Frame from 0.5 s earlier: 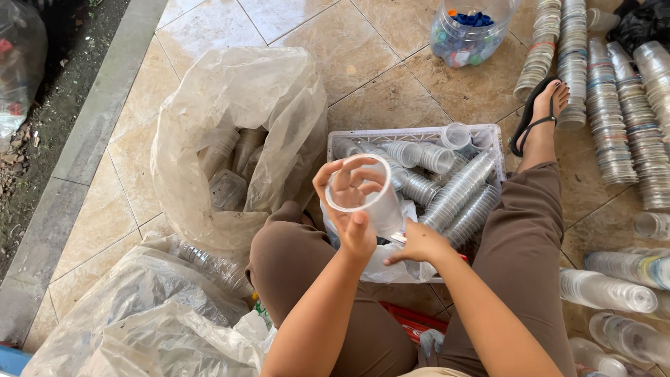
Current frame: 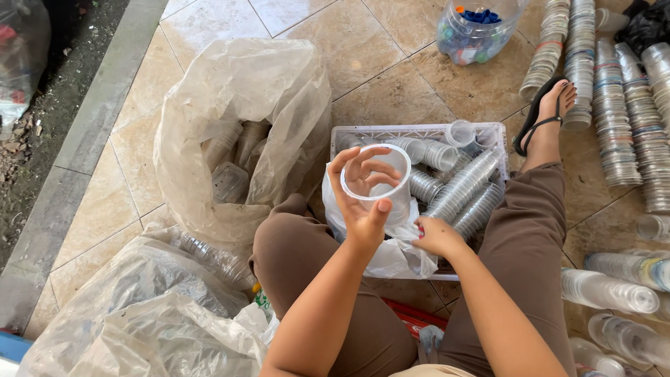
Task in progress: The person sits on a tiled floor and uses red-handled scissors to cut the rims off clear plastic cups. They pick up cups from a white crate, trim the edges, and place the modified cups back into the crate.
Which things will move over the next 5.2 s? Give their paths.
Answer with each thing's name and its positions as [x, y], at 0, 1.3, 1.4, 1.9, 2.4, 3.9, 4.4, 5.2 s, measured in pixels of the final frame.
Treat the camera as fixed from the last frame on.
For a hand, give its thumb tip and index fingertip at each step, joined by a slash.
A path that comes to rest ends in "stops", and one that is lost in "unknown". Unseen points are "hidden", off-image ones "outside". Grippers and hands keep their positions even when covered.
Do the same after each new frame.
clear plastic cup: [382, 184] [367, 182] [367, 182] [370, 181] [374, 183] [386, 146] [408, 174] [442, 230]
red-handled scissors: [421, 231] [416, 228] [443, 234] [418, 263] [474, 287] [505, 186] [459, 141] [492, 198]
small white plastic bag of scraps: [382, 239] [387, 223] [386, 217] [397, 217] [389, 227] [362, 164] stops
left hand: [390, 201]/[355, 148] [366, 196]/[348, 145] [365, 196]/[346, 146] [368, 195]/[351, 144] [375, 196]/[358, 147] [411, 156]/[381, 117] [423, 192]/[393, 156] [428, 236]/[431, 205]
right hand: [411, 243]/[416, 226] [412, 237]/[420, 187] [425, 223]/[431, 180] [413, 283]/[396, 249] [412, 290]/[399, 252] [468, 147]/[461, 138] [427, 150]/[425, 143] [457, 209]/[454, 209]

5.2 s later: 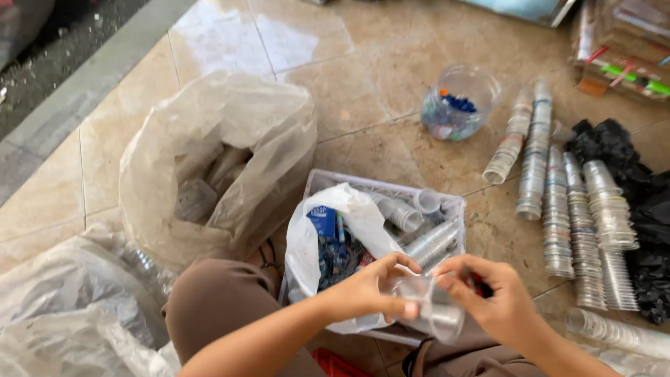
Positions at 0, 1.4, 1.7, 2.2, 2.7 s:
clear plastic cup: [424, 306] [399, 210] [399, 211] [403, 215] [396, 213]
left hand: [408, 312]/[417, 273] [410, 208]/[396, 176] [408, 205]/[397, 179] [417, 210]/[404, 186] [405, 203]/[383, 187]
right hand: [443, 287]/[439, 286] [449, 245]/[440, 253] [447, 248]/[439, 255] [447, 247]/[444, 261] [447, 251]/[442, 262]

